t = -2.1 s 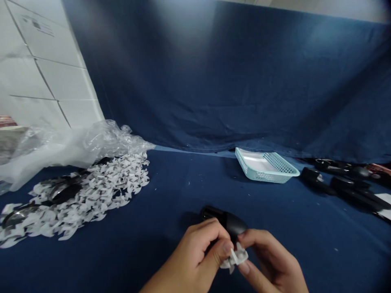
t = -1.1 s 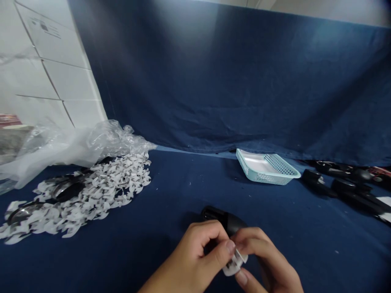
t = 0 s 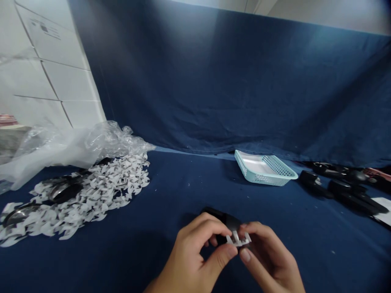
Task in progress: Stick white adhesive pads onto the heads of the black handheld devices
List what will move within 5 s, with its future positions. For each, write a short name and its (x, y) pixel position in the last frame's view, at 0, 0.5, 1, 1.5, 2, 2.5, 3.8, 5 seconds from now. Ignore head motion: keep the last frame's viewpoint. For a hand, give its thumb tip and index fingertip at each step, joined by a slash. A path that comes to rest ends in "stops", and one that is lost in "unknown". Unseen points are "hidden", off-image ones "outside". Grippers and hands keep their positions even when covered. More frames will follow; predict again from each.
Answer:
round white plastic piece: (238, 240) (238, 240) (239, 242) (228, 244) (227, 243) (230, 232) (231, 229) (228, 233)
left hand: (236, 247)/(236, 241) (236, 247)/(237, 245) (234, 238)/(232, 242) (224, 229)/(231, 249) (225, 230)/(231, 253) (218, 217)/(222, 236) (223, 224)/(227, 215) (225, 233)/(227, 226)
right hand: (242, 252)/(242, 234) (243, 249)/(241, 233) (241, 245)/(240, 236) (240, 248)/(233, 234) (238, 251)/(231, 242) (238, 237)/(232, 233) (239, 237)/(232, 229) (237, 239)/(229, 229)

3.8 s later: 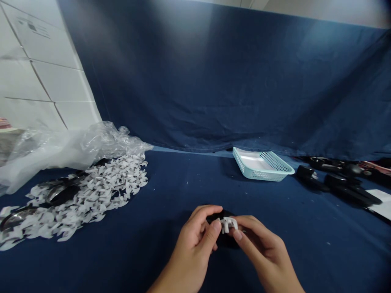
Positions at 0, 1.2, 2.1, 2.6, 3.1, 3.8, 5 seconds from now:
round white plastic piece: (227, 225) (225, 229) (226, 230) (226, 233) (227, 235) (228, 235) (230, 237)
left hand: (220, 221)/(223, 211) (222, 230)/(223, 222) (217, 234)/(222, 214) (214, 238)/(221, 217) (216, 239)/(224, 221) (215, 240)/(222, 218) (238, 266)/(223, 224)
right hand: (235, 232)/(229, 225) (233, 235)/(226, 225) (235, 233)/(230, 220) (235, 237)/(230, 223) (236, 240)/(232, 227) (236, 240)/(233, 224) (240, 243)/(237, 234)

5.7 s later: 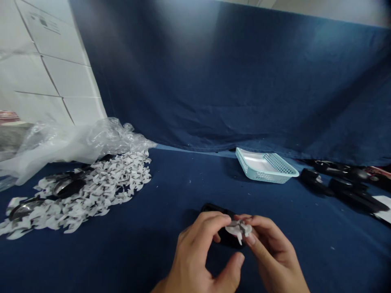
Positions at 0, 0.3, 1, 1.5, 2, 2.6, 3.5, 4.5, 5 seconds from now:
round white plastic piece: (238, 230) (237, 231) (236, 235) (233, 235) (234, 234) (231, 224) (229, 223) (229, 236) (230, 242)
left hand: (232, 253)/(232, 223) (221, 238)/(229, 226) (224, 244)/(232, 233) (220, 237)/(228, 229) (224, 240)/(232, 234) (222, 235)/(228, 218) (220, 216)/(227, 219) (221, 222)/(227, 230) (229, 239)/(231, 229)
right hand: (247, 234)/(247, 222) (245, 240)/(245, 226) (243, 241)/(242, 227) (242, 242)/(241, 229) (242, 240)/(241, 227) (241, 241)/(238, 231) (239, 233)/(232, 229) (228, 255)/(230, 224) (229, 254)/(228, 232)

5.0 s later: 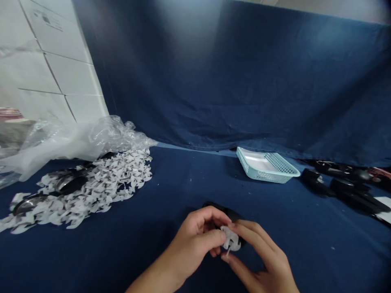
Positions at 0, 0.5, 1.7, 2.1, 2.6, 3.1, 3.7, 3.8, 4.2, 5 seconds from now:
round white plastic piece: (230, 239) (230, 239) (231, 241) (230, 246) (231, 244) (230, 243) (230, 226) (227, 227) (206, 203) (205, 204)
black handheld device: (226, 215) (226, 215) (226, 215) (226, 215) (226, 215) (226, 215) (226, 215) (226, 215) (226, 215) (242, 221)
left hand: (229, 236)/(232, 227) (227, 235)/(230, 224) (229, 244)/(233, 222) (226, 242)/(231, 222) (226, 241)/(232, 222) (226, 239)/(231, 222) (245, 245)/(237, 221) (243, 240)/(239, 222) (216, 209)/(207, 201) (213, 209)/(207, 194)
right hand: (230, 251)/(228, 230) (230, 251)/(229, 231) (228, 254)/(231, 231) (227, 258)/(228, 235) (228, 256)/(230, 233) (228, 254)/(229, 232) (239, 237)/(232, 222) (238, 239)/(229, 223) (234, 229)/(234, 201) (243, 205)/(230, 227)

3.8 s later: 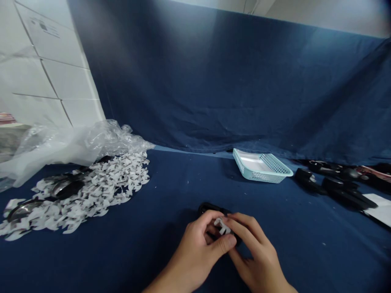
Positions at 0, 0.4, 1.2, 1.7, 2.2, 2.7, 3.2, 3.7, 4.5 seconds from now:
round white plastic piece: (222, 226) (202, 204) (202, 205) (217, 221) (215, 220) (208, 211) (196, 201) (190, 192) (201, 203)
black handheld device: (221, 217) (221, 217) (235, 220) (219, 214) (222, 205) (224, 216) (206, 230) (203, 232) (207, 230)
left hand: (237, 238)/(234, 221) (212, 210)/(203, 202) (209, 210)/(203, 196) (222, 232)/(225, 214) (217, 229)/(220, 216) (211, 218)/(213, 210) (201, 207)/(199, 201) (194, 192)/(192, 195) (197, 201)/(205, 197)
right hand: (233, 238)/(224, 223) (229, 229)/(230, 201) (239, 206)/(226, 227) (234, 206)/(223, 222) (224, 215)/(231, 189) (236, 214)/(232, 195) (216, 244)/(204, 233) (200, 268)/(191, 249) (195, 283)/(189, 250)

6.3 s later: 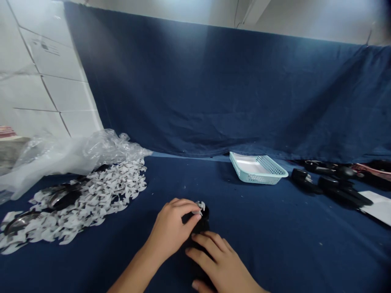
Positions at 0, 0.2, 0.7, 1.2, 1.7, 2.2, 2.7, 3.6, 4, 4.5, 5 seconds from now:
left hand: (197, 214)/(203, 212) (199, 214)/(204, 211) (200, 214)/(202, 215) (199, 213)/(200, 214) (200, 212)/(201, 213) (197, 213)/(202, 207) (200, 215)/(201, 202) (206, 223)/(208, 208) (205, 217)/(205, 201) (200, 212)/(201, 205) (194, 211)/(195, 199)
right hand: (192, 289)/(184, 252) (193, 284)/(184, 253) (195, 283)/(184, 254) (196, 280)/(184, 255) (200, 278)/(182, 255) (198, 279)/(184, 255) (199, 279)/(183, 255) (197, 282)/(181, 252) (199, 279)/(181, 253) (199, 277)/(184, 257) (203, 276)/(183, 256)

